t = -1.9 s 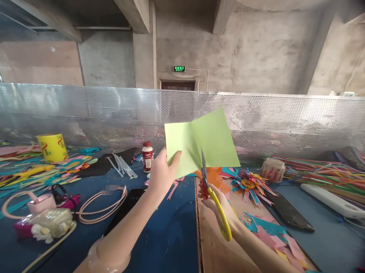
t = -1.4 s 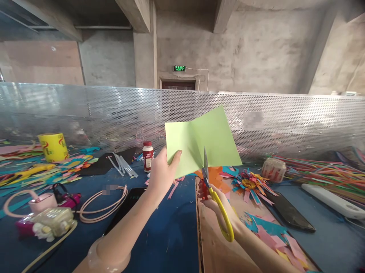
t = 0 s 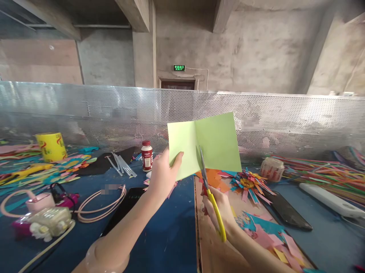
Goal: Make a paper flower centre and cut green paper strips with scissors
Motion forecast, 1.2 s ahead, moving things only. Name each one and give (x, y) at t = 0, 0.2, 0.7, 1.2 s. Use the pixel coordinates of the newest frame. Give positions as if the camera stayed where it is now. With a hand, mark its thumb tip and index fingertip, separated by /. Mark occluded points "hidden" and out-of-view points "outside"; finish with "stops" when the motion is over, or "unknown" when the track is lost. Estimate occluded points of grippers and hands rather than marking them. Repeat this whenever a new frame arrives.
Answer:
light green paper sheet: (201, 146) (202, 147) (201, 147) (209, 159)
left hand: (182, 155)/(179, 156) (182, 155)/(179, 155) (183, 154)/(180, 154) (190, 161)/(188, 160)

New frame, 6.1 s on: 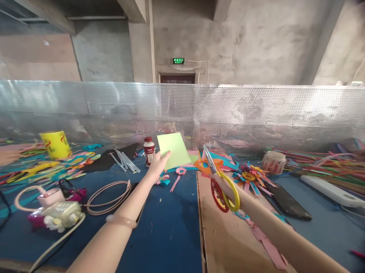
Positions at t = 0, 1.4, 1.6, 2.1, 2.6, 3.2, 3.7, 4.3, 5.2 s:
light green paper sheet: (173, 149) (161, 145) (171, 145) (178, 143) (179, 143) (179, 143) (179, 143) (183, 147) (185, 148)
yellow and red handled scissors: (219, 177) (221, 187) (217, 185) (212, 191) (212, 192) (212, 192) (213, 192) (264, 161) (262, 165)
left hand: (172, 151)/(172, 150) (162, 148)/(163, 149) (170, 148)/(171, 150) (177, 149)/(176, 154) (177, 149)/(175, 156) (177, 149)/(174, 156) (177, 149)/(175, 153) (181, 152)/(178, 156) (183, 153)/(180, 157)
right hand: (211, 176)/(215, 187) (210, 190)/(211, 184) (209, 187)/(208, 189) (203, 190)/(210, 198) (205, 189)/(211, 198) (205, 190)/(210, 199) (205, 191)/(212, 200) (259, 167)/(268, 166) (257, 173)/(263, 176)

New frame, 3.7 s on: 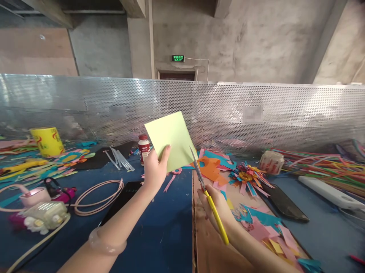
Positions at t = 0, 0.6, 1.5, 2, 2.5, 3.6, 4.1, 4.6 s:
light green paper sheet: (172, 141) (177, 146) (179, 147) (179, 147) (179, 147) (181, 150) (185, 154) (187, 156)
yellow and red handled scissors: (206, 193) (261, 161) (260, 165) (263, 164) (280, 155) (275, 157) (254, 162) (274, 170)
orange and pink paper flower with yellow centre: (246, 175) (246, 175) (246, 175) (251, 167) (252, 142) (245, 141) (225, 151) (249, 160)
left hand: (170, 147)/(168, 151) (174, 151)/(171, 155) (176, 152)/(174, 157) (177, 152)/(173, 158) (176, 152)/(172, 159) (178, 154)/(176, 155) (180, 156)/(180, 155) (182, 158)/(180, 160)
right hand: (198, 192)/(206, 202) (256, 167)/(266, 166) (254, 173)/(260, 176) (258, 172)/(263, 172) (257, 157)/(266, 158) (248, 158)/(256, 160) (234, 166)/(242, 165) (249, 167)/(258, 169)

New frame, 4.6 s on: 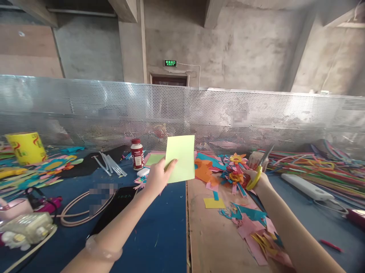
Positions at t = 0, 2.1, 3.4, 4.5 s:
light green paper sheet: (180, 159) (196, 174) (169, 146) (171, 147)
yellow and red handled scissors: (259, 168) hidden (196, 195) (197, 196)
orange and pink paper flower with yellow centre: (237, 161) (235, 173) stops
left hand: (176, 161)/(174, 163) (187, 169)/(193, 169) (164, 152)/(164, 157) (166, 154)/(164, 162)

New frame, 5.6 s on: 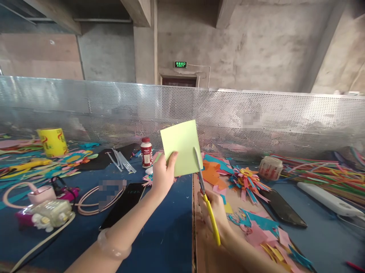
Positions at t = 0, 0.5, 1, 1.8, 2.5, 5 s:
light green paper sheet: (181, 148) (183, 150) (186, 152) (187, 152) (189, 155) (186, 154)
yellow and red handled scissors: (205, 196) (203, 194) (205, 195) (206, 193) (206, 193) (225, 208)
left hand: (177, 153)/(176, 159) (178, 154)/(177, 161) (181, 156)/(180, 163) (182, 156)/(180, 164) (183, 158)/(183, 157) (181, 155)/(182, 158)
right hand: (199, 196)/(206, 205) (194, 195)/(198, 201) (196, 190)/(200, 199) (198, 188)/(201, 199) (196, 188)/(200, 196) (238, 205)/(239, 222)

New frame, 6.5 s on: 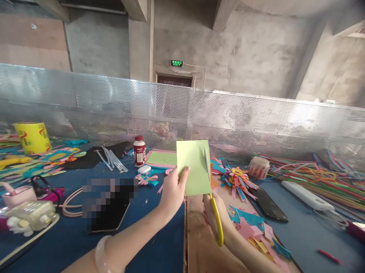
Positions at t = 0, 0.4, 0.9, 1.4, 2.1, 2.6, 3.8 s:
light green paper sheet: (193, 167) (194, 167) (172, 148) (182, 168) (188, 176) (188, 178) (177, 174)
yellow and red handled scissors: (212, 197) (212, 202) (213, 211) (238, 205) (237, 208) (235, 209) (221, 204)
left hand: (189, 169)/(187, 179) (189, 169)/(188, 178) (167, 149)/(164, 158) (177, 164)/(176, 168) (184, 172)/(177, 178) (184, 173)/(179, 179) (175, 171)/(167, 176)

